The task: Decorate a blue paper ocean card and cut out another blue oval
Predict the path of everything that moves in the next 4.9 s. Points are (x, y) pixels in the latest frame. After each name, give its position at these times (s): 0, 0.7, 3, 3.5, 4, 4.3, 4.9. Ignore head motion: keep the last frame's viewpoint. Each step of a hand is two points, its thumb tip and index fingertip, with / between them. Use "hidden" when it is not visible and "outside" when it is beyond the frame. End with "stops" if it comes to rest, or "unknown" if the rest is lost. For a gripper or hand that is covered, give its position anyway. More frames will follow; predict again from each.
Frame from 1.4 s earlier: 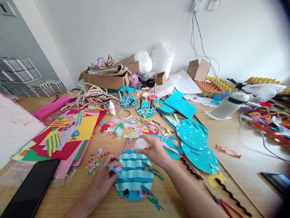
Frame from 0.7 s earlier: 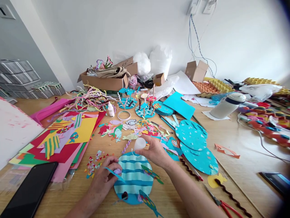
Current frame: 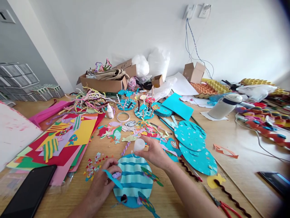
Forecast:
small white glue bottle: (139, 146) (146, 137) (162, 116) stops
right hand: (134, 153)/(137, 146) (146, 137)/(146, 132) (159, 117)/(161, 116) (161, 135)/(160, 133) (128, 169)/(118, 161) (127, 156)/(122, 151) (137, 139)/(133, 135)

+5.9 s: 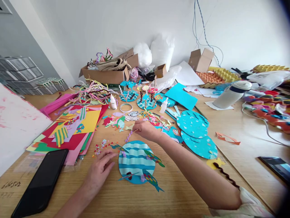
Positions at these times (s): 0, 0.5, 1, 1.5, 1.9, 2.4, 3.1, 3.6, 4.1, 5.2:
light green paper fish on a purple pipe cleaner: (131, 130) (130, 127) (134, 100) (142, 94) (145, 86) (137, 91) (147, 84) (139, 89) (135, 101) (147, 126)
left hand: (112, 160)/(117, 155) (102, 131)/(105, 128) (132, 115)/(130, 117) (137, 109)/(136, 109) (134, 104)/(134, 107) (137, 106)/(135, 108) (136, 102)/(136, 104) (136, 106)/(134, 106) (138, 106)/(134, 109) (95, 154)/(95, 154)
right hand: (135, 131)/(132, 133) (133, 127)/(131, 129) (137, 107)/(137, 109) (134, 107)/(135, 107) (138, 100)/(139, 102) (136, 103)/(136, 105) (138, 100)/(140, 98) (132, 104)/(135, 104) (135, 104)/(133, 108) (144, 134)/(144, 135)

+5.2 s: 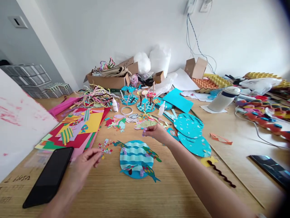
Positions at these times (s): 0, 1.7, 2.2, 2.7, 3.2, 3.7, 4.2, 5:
light green paper fish on a purple pipe cleaner: (146, 126) (143, 131) (145, 129) (145, 128) (145, 129) (145, 131) (142, 131) (140, 133)
right hand: (143, 133)/(143, 135) (143, 139)/(141, 140) (143, 138)/(142, 139) (143, 137)/(141, 138) (143, 137)/(142, 137) (141, 138)/(142, 138) (138, 140)/(138, 140) (137, 141)/(138, 142)

